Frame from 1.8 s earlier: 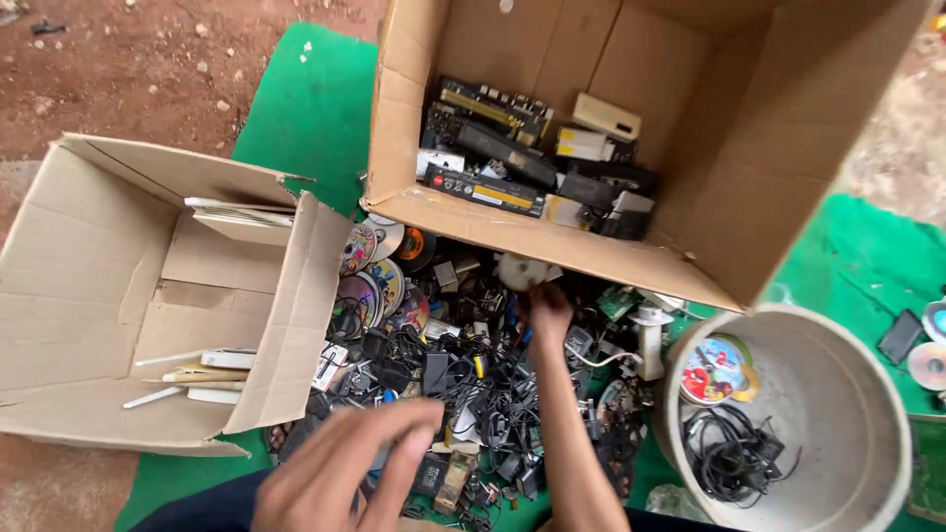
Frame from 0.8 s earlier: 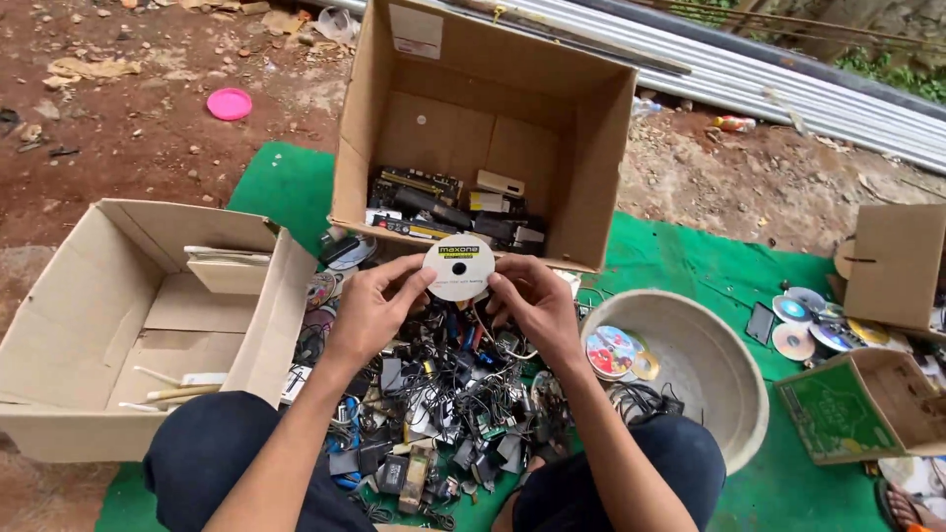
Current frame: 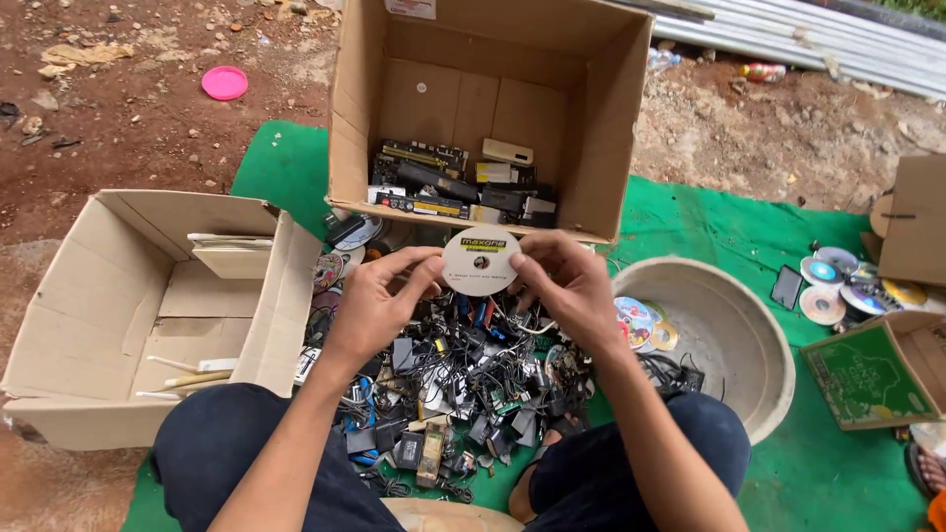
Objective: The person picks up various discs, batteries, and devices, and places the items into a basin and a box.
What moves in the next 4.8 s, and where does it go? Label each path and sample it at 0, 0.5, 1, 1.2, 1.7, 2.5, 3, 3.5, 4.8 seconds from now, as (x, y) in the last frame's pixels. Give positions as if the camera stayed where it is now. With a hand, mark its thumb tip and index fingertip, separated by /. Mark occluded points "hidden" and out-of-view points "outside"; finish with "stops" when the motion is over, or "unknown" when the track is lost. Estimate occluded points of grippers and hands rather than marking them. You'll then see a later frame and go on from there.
small white disc with yellow label: (482, 262) (650, 279) (673, 334) (659, 336) stops
colorful 12 Rounds movie disc: (563, 363) (563, 363) (563, 363) (563, 363) (563, 363) (524, 269) (490, 205) (523, 195) (514, 200)
gray disc with portrait print: hidden hidden hidden hidden hidden hidden hidden (464, 275) (446, 369)
left hand: (438, 260)/(451, 254) (419, 280)/(426, 272) (398, 290)/(400, 287) (396, 291)/(397, 288) (422, 287)/(424, 288) (461, 267)/(460, 246) (443, 221)/(448, 212) (436, 281)/(429, 276) (448, 194)/(458, 190)
right hand: (517, 260)/(517, 246) (674, 283)/(675, 282) (688, 339)/(689, 338) (682, 343)/(679, 340) (577, 338)/(565, 330) (545, 245)/(545, 239) (522, 207)/(528, 195) (563, 201)/(561, 193) (566, 203)/(569, 199)

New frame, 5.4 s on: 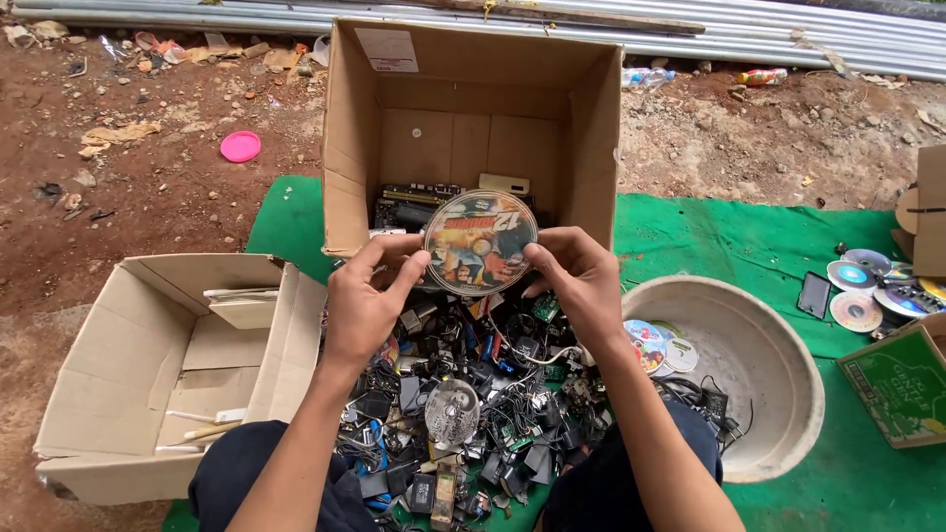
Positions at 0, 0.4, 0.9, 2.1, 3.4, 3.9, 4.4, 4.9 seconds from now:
colorful 12 Rounds movie disc: (480, 244) (494, 248) (578, 246) (642, 330) (581, 361) stops
gray disc with portrait print: (452, 412) (452, 412) (452, 412) (452, 412) (478, 331) (467, 269) (476, 269) (561, 258)
left hand: (424, 257)/(424, 241) (414, 251)/(420, 239) (413, 252)/(418, 243) (398, 263)/(398, 259) (442, 301)/(447, 291) (418, 270)/(425, 245) (414, 271)/(413, 262) (404, 263)/(402, 246)
right hand: (530, 248)/(533, 238) (543, 252)/(546, 243) (615, 256)/(620, 249) (629, 337)/(631, 338) (476, 298)/(469, 292) (507, 276)/(511, 263) (530, 272)/(533, 269) (616, 267)/(622, 254)

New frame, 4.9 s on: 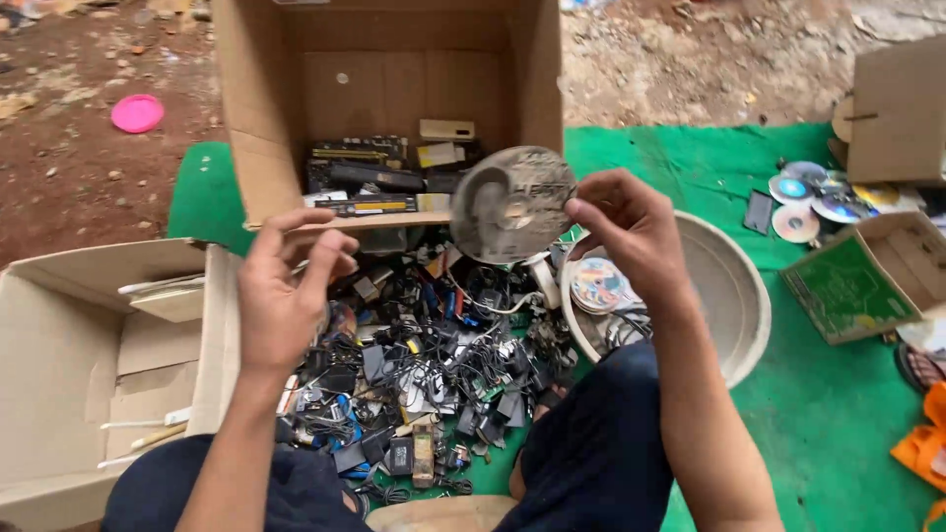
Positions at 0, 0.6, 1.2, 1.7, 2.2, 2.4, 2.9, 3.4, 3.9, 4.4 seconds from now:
gray disc with portrait print: (513, 205) (594, 288) stops
flat black rectangular battery: hidden hidden hidden hidden hidden hidden (449, 301) (414, 243) (407, 239) (417, 234)
left hand: (333, 233)/(328, 214) (360, 239)/(352, 227) (363, 252)/(355, 238) (343, 281)/(336, 263) (327, 290)/(323, 272) (332, 287)/(330, 272) (349, 272)/(349, 255) (368, 251)/(362, 229) (366, 246)/(365, 227) (371, 262)/(380, 259)
right hand: (571, 209)/(576, 194) (622, 290)/(626, 290) (593, 280)/(596, 277) (500, 332)/(500, 332) (478, 333)/(449, 330) (479, 331)/(446, 335) (452, 286)/(460, 283) (436, 245)/(438, 243) (437, 250)/(434, 236) (459, 249)/(460, 226)

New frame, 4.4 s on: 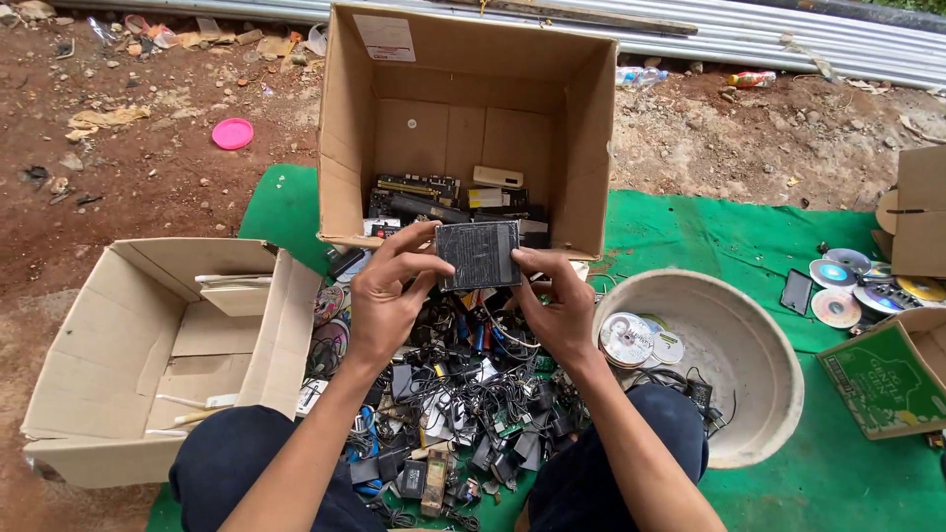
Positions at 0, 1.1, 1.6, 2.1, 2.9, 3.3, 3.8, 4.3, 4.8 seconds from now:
flat black rectangular battery: (477, 254) (521, 217) (511, 234) (504, 240) (497, 235) stops
black power adapter with cable: (402, 380) (402, 380) (402, 380) (402, 380) (402, 380) (402, 380) (410, 388) (419, 395) (427, 402)
left hand: (440, 269)/(451, 266) (412, 257)/(409, 238) (367, 282)/(360, 272) (346, 341)/(344, 323) (342, 247)/(345, 239) (332, 244)/(336, 235) (356, 230)/(361, 219) (349, 229)/(353, 220) (361, 236)/(363, 227)
right hand: (514, 270)/(518, 249) (537, 222)/(540, 206) (523, 233)/(520, 225) (530, 224)/(524, 224) (457, 357)/(474, 355) (459, 359)/(478, 351) (409, 395)/(400, 360) (435, 391)/(430, 373) (445, 410)/(442, 388)

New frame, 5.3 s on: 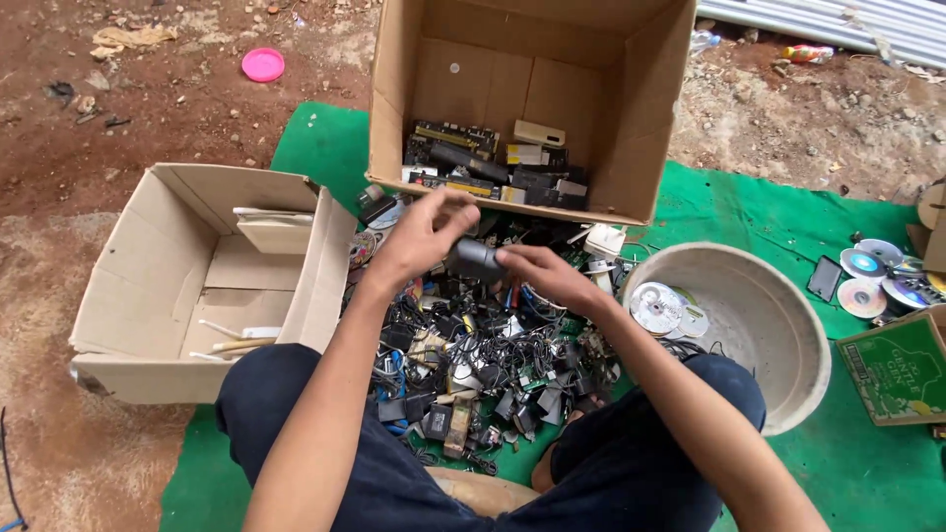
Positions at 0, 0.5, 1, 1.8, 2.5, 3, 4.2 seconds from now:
black power adapter with cable: (476, 260) (535, 204) (457, 130) (538, 203) (466, 133) (409, 153) (466, 173)
left hand: (481, 210)/(478, 199) (538, 219)/(532, 211) (455, 144)/(463, 138) (522, 209)/(526, 211) (429, 144)/(447, 187) (384, 157)/(401, 199) (447, 176)/(447, 194)
right hand: (498, 260)/(487, 262) (546, 230)/(538, 204) (517, 280)/(505, 289) (614, 172)/(601, 161) (473, 306)/(461, 269) (547, 261)/(552, 264) (563, 230)/(554, 222)

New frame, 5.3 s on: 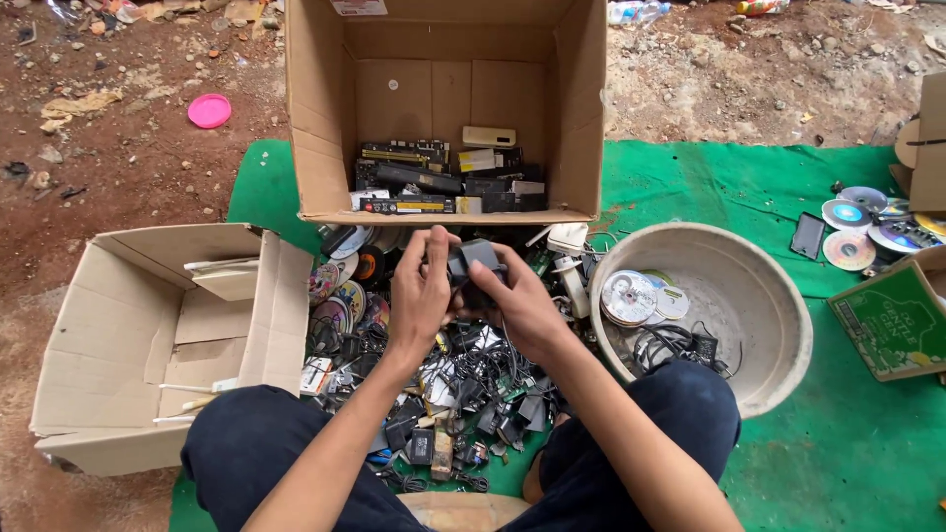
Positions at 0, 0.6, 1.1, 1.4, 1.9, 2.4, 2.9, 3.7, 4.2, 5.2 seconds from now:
black power adapter with cable: (475, 266) (501, 247) (716, 239) (739, 299) (727, 348) (711, 331) stops
long black laptop battery: hidden hidden hidden hidden hidden hidden hidden (507, 285) (429, 181) (422, 188)
left hand: (444, 229)/(461, 242) (438, 201)/(481, 213) (503, 278)/(487, 265) (475, 351)/(465, 345) (471, 381)/(465, 377) (459, 371)/(454, 354) (437, 380)/(434, 357) (436, 308)/(425, 287) (311, 214)/(321, 205) (293, 202)/(282, 173)
right hand: (474, 262)/(473, 244) (495, 247)/(507, 223) (703, 254)/(727, 221) (724, 309)/(743, 288) (701, 357)/(713, 325) (611, 328)/(607, 313) (537, 403)/(521, 401) (547, 252)/(560, 234) (532, 160)/(529, 125) (550, 196)/(555, 166)

